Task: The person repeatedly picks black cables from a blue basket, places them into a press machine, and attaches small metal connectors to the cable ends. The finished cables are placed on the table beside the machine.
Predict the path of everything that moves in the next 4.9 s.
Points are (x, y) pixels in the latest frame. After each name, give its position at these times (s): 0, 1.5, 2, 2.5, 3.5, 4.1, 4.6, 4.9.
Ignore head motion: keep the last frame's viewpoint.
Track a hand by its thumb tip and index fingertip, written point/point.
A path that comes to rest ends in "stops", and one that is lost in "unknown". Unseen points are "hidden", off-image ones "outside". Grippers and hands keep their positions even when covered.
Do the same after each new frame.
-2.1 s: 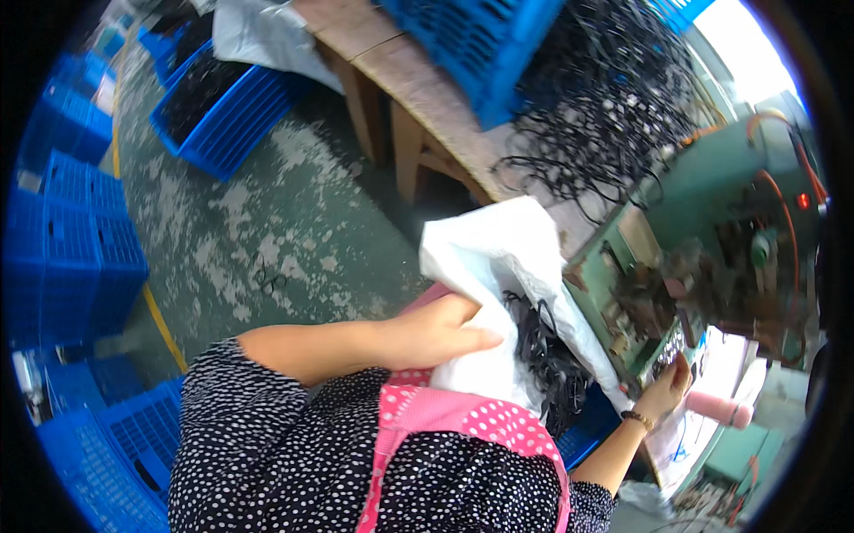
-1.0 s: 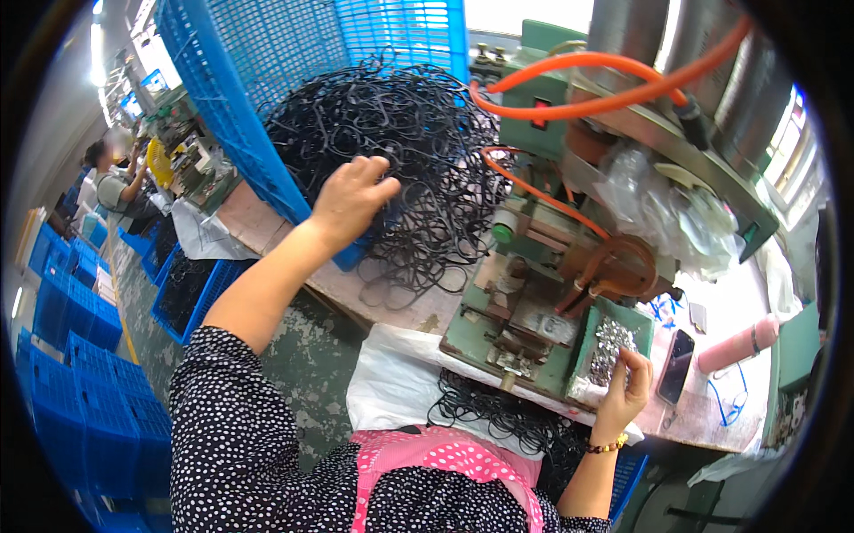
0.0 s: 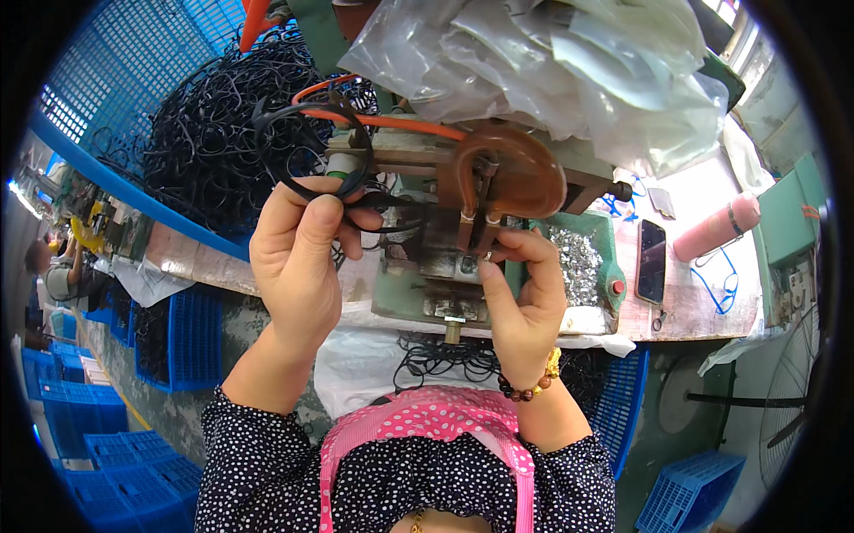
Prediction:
black eyeglass frame: (336, 171) (486, 249) (539, 250) (536, 237) (536, 237) hidden hidden hidden
black eyeglass frame: hidden hidden hidden hidden (298, 135) (294, 196) (328, 164) (328, 163)
left hand: (317, 205)/(335, 184) (469, 285)/(462, 262) (485, 288)/(475, 258) (334, 161)/(323, 167) (296, 147)/(290, 146) (289, 214)/(304, 182) (330, 188)/(339, 167) (329, 188)/(339, 171)
right hand: (484, 270)/(502, 237) (601, 273)/(612, 250) (568, 282)/(571, 272) (575, 265)/(572, 255) (576, 270)/(573, 261) (497, 262)/(512, 229) (468, 257)/(501, 208) (469, 256)/(500, 207)

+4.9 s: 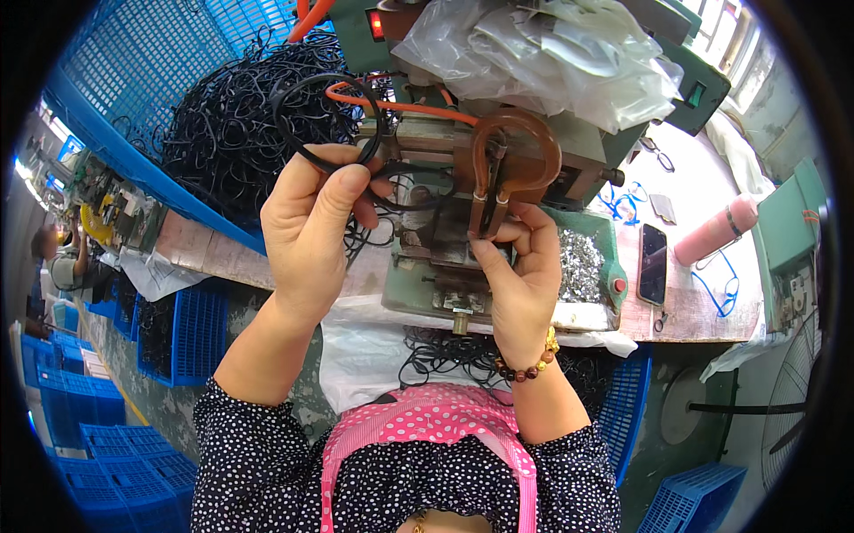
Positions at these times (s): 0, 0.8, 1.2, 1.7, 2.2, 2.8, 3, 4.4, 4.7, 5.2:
black eyeglass frame: (352, 149) (503, 222) (510, 241) (509, 243) (503, 241) (501, 235) (498, 237) hidden hidden hidden
left hand: (353, 171)/(362, 158) (484, 263)/(472, 248) (486, 272)/(471, 253) (486, 273)/(472, 253) (462, 267)/(476, 231) (449, 270)/(460, 229) (452, 271)/(461, 237) (477, 316)/(495, 303) (472, 315)/(487, 303) (467, 314)/(480, 302)
right hand: (477, 247)/(507, 202) (550, 258)/(562, 234) (621, 265)/(624, 253) (559, 264)/(564, 262) (576, 268)/(576, 255) (581, 268)/(579, 255) (580, 268)/(580, 255) (578, 269)/(577, 255) (582, 270)/(582, 255) (584, 269)/(586, 254)

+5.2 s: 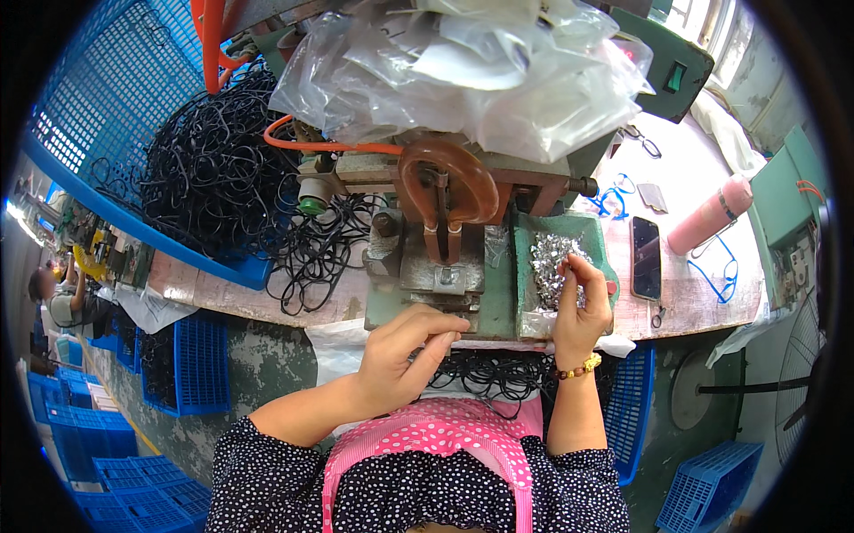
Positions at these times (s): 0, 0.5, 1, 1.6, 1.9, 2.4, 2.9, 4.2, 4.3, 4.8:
left hand: (448, 336)/(460, 323) (449, 341)/(460, 328) (449, 342)/(460, 330) (448, 342)/(458, 332) (444, 344)/(455, 333) (428, 340)/(438, 330) (435, 351)/(446, 341) (436, 348)/(448, 342) (436, 349)/(447, 341) (385, 317)/(394, 304)

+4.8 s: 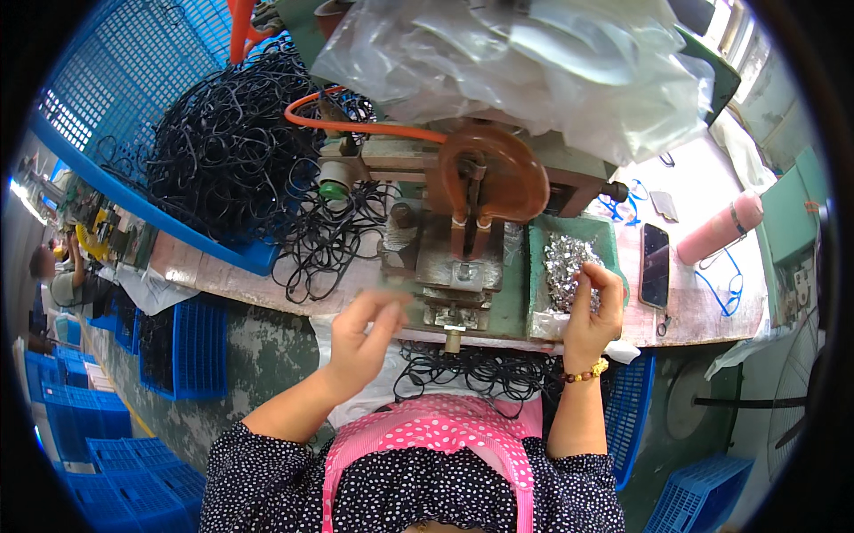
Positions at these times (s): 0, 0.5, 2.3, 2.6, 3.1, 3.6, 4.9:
black eyeglass frame: hidden hidden (356, 282) (368, 284) (366, 291) (304, 218) (488, 233)
left hand: (394, 309)/(405, 297) (352, 250)/(351, 226) (344, 280)/(349, 256) (363, 302)/(369, 287) (353, 302)/(356, 291) (313, 250)/(322, 222) (459, 270)/(461, 253)
right hand: (583, 278)/(585, 268) (584, 277)/(584, 268) (582, 281)/(582, 270) (581, 282)/(581, 272) (582, 283)/(581, 274) (514, 274)/(522, 248) (536, 272)/(546, 242)

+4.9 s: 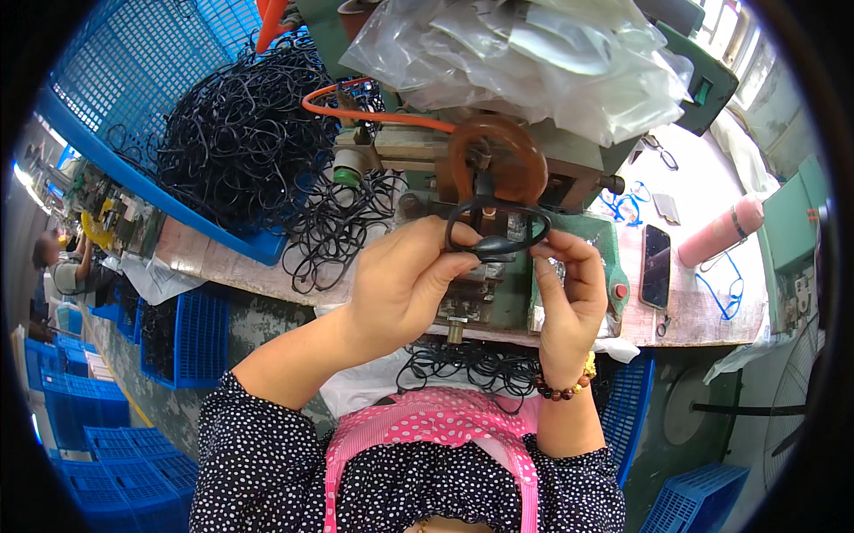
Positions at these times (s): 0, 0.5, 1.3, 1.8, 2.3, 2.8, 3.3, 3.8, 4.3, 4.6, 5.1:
black eyeglass frame: (494, 225) (491, 247) (491, 252) (497, 251) (501, 257) (501, 257) hidden hidden hidden hidden hidden
black eyeglass frame: hidden hidden hidden hidden hidden (355, 212) (339, 237) (337, 239) (321, 206) (348, 170) (357, 192)
left hand: (465, 259)/(467, 243) (464, 281)/(462, 258) (468, 282)/(461, 260) (455, 284)/(464, 243) (327, 236)/(329, 224) (345, 225)/(341, 220) (336, 240)/(337, 246) (336, 247)/(342, 240) (306, 233)/(326, 214) (331, 194)/(352, 174) (329, 219)/(345, 200)
right hand: (539, 265)/(549, 237) (572, 271)/(586, 247) (570, 275)/(570, 269) (579, 277)/(581, 270) (578, 277)/(577, 266) (578, 277)/(576, 266) (579, 280)/(576, 270) (577, 280)/(575, 270) (524, 272)/(530, 261) (490, 265)/(496, 256) (502, 272)/(504, 259)

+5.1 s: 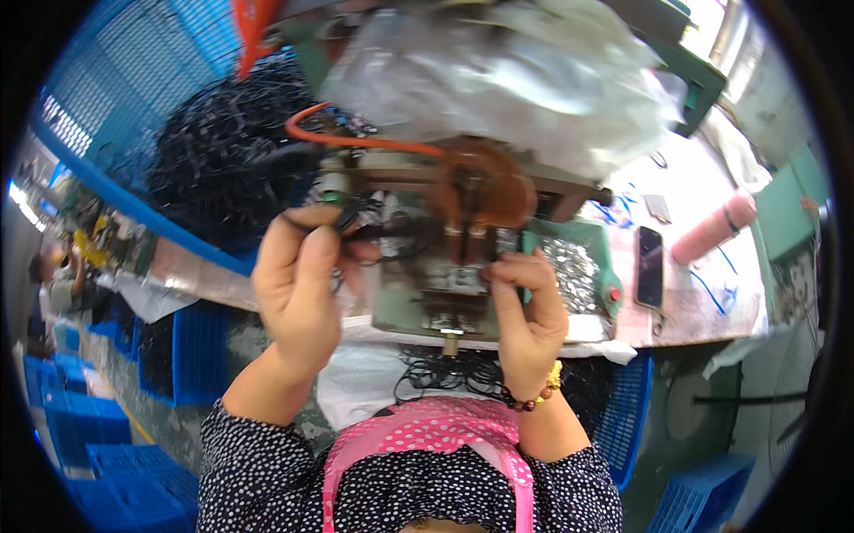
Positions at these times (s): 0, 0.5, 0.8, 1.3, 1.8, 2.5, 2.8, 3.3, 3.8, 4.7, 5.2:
black eyeglass frame: (344, 213) (348, 265) (324, 216) (342, 226) (472, 268) (474, 270) (476, 271) (472, 282) (470, 277) (474, 266) (487, 296)
left hand: (317, 242)/(333, 221) (325, 277)/(337, 262) (310, 243)/(331, 218) (343, 254)/(358, 231) (432, 282)/(446, 271) (457, 302)/(448, 282) (457, 300)/(449, 280) (459, 304)/(450, 283) (457, 299)/(450, 280) (441, 296)/(443, 264) (444, 312)/(455, 285)
right hand: (493, 285)/(494, 272) (495, 304)/(495, 294) (484, 280)/(489, 260) (461, 272)/(490, 224) (523, 274)/(535, 245) (566, 280)/(580, 259) (620, 277)/(629, 263) (613, 278)/(614, 269) (584, 289)/(584, 277) (572, 280)/(568, 269) (571, 280)/(567, 271)

